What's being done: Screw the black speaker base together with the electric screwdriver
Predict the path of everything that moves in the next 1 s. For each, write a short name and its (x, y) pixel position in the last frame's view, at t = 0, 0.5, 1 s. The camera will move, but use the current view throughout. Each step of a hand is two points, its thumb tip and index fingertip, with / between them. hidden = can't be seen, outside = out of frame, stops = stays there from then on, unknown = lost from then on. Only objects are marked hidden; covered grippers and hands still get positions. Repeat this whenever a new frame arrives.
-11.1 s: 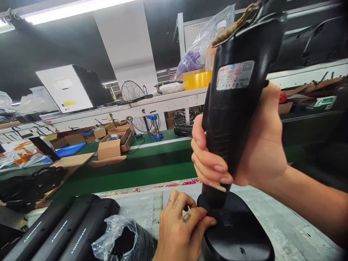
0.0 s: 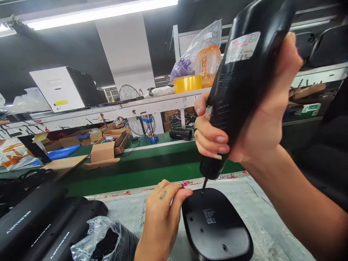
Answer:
black electric screwdriver: (239, 87) (207, 102) (202, 108)
left hand: (186, 187)/(189, 193) (197, 197)/(201, 198) (196, 194)/(202, 192)
right hand: (293, 44)/(199, 115) (216, 63)/(192, 133) (234, 66)/(182, 127)

